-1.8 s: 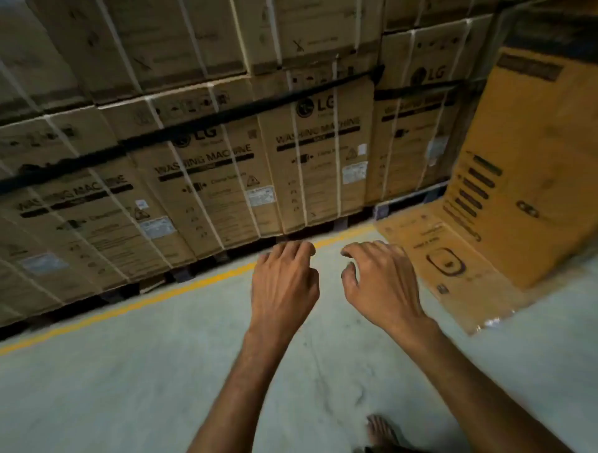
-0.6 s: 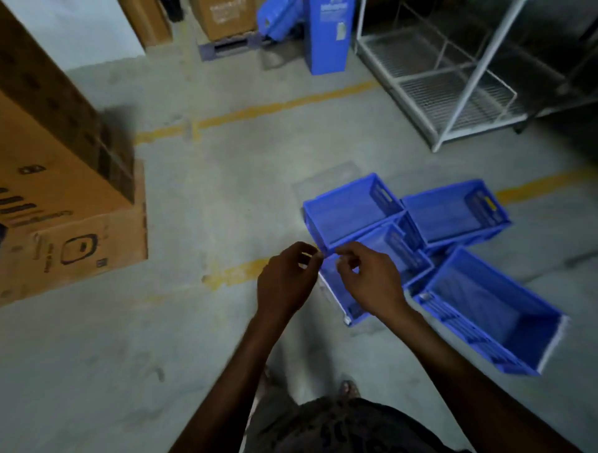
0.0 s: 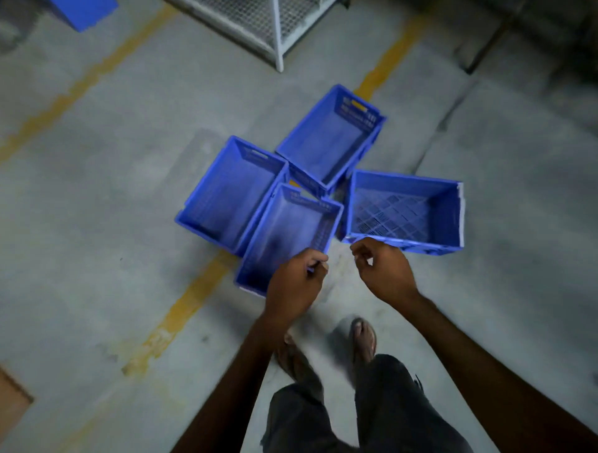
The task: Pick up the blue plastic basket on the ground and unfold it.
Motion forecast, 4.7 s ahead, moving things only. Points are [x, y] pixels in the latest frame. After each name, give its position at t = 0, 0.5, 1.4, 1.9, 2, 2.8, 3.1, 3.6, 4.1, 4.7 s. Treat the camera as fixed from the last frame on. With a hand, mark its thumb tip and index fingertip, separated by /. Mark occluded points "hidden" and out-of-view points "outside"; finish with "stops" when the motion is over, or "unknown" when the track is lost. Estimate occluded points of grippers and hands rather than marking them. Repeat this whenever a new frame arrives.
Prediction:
blue plastic basket with lattice bottom and white edge: [405, 211] [405, 211] [435, 229] [428, 243] [425, 244] outside outside outside outside outside
left hand: [327, 265]/[326, 262] [359, 234]/[361, 221] [410, 234]/[410, 225] [480, 219]/[459, 206] [488, 218]/[466, 204] outside outside outside unknown
right hand: [360, 259]/[352, 251] [375, 242]/[371, 231] [466, 234]/[449, 228] [503, 219]/[492, 204] [504, 223]/[500, 201] outside/[281, 419] outside outside outside outside

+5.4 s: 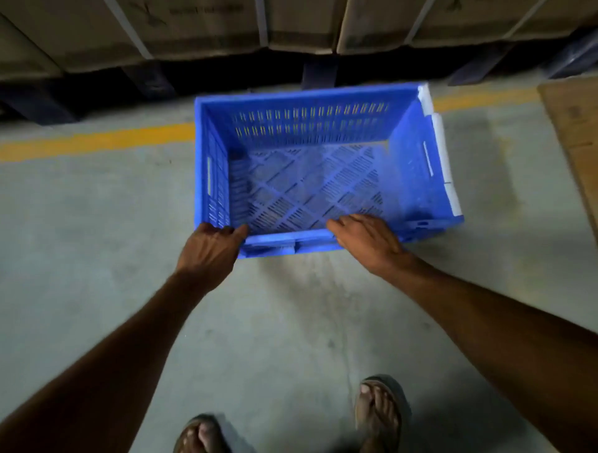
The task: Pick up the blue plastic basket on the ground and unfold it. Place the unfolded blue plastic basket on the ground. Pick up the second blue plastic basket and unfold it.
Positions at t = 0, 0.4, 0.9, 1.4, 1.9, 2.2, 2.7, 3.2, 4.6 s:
left hand: [226, 255]/[239, 235] [242, 258]/[254, 245] [239, 264]/[252, 251] [262, 281]/[253, 243] unknown
right hand: [349, 244]/[343, 237] [354, 239]/[347, 235] [351, 248]/[342, 241] [390, 246]/[392, 213] unknown

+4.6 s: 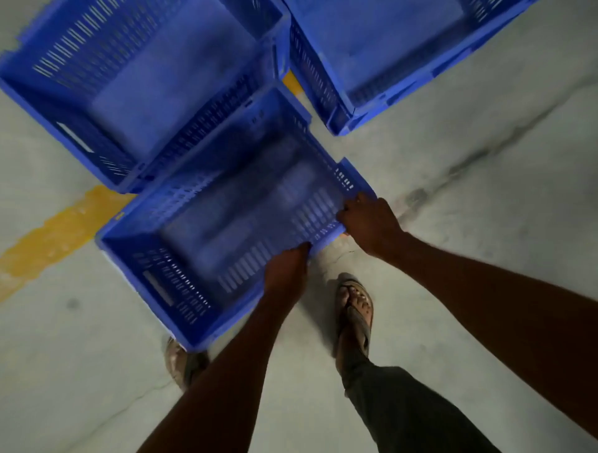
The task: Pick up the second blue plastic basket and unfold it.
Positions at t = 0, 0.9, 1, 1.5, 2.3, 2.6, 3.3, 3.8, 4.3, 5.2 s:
blue plastic basket with notched end and white label: [234, 215] hidden hidden hidden hidden hidden hidden hidden outside outside

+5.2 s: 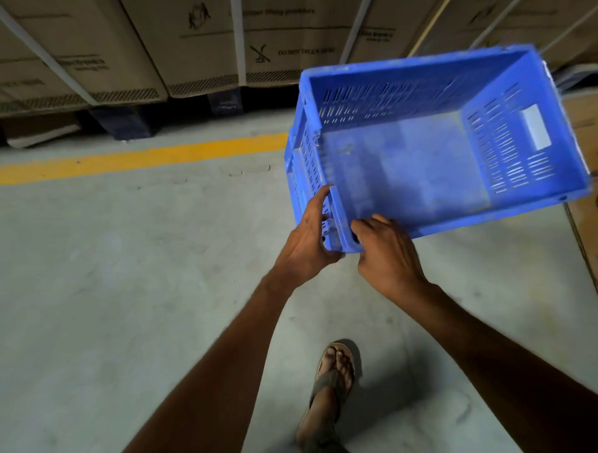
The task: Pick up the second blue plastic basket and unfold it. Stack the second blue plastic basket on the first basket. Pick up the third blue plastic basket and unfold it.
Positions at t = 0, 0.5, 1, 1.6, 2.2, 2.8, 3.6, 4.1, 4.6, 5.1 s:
blue plastic basket with notched end and white label: [435, 149] [413, 150] [415, 148] [434, 147] [418, 169] [414, 141] stops
left hand: [346, 254]/[328, 186] [298, 258]/[303, 242] [308, 268]/[317, 248] [379, 248]/[376, 214] [373, 249]/[380, 231] outside unknown
right hand: [374, 259]/[362, 246] [326, 214]/[335, 210] [325, 219]/[338, 213] [452, 260]/[429, 220] [489, 222]/[494, 205] outside unknown

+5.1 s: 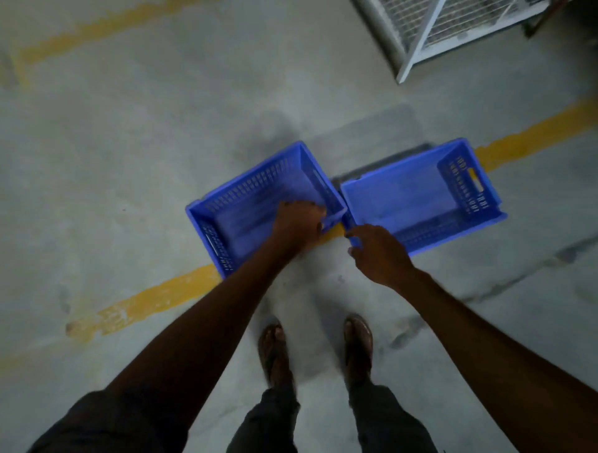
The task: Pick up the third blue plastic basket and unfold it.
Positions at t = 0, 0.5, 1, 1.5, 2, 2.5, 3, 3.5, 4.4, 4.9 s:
blue plastic basket with slotted sides: [262, 207] [269, 207] [250, 257] [194, 386] outside hidden hidden hidden hidden outside
left hand: [324, 223]/[317, 218] [274, 259]/[273, 251] [210, 289]/[210, 273] [160, 441]/[120, 451] unknown
right hand: [349, 249]/[346, 236] [313, 246]/[303, 228] [296, 247]/[298, 234] outside/[133, 400] outside unknown

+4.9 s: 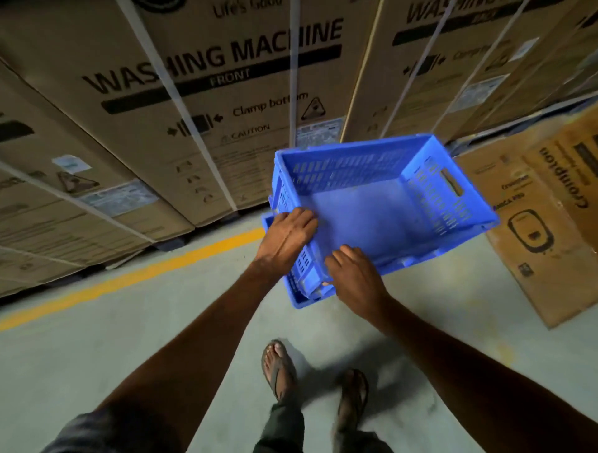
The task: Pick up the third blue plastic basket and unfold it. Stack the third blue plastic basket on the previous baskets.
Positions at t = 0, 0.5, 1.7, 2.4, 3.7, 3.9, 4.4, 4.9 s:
blue plastic basket with slotted sides: [374, 210] [355, 232] [333, 241] [354, 240] [452, 373] [452, 373] hidden hidden
left hand: [305, 233]/[313, 230] [290, 256]/[282, 267] [279, 258]/[281, 273] [321, 306]/[314, 299] outside unknown
right hand: [336, 275]/[335, 277] [317, 304]/[315, 305] [313, 304]/[306, 302] [389, 273]/[383, 265] outside unknown

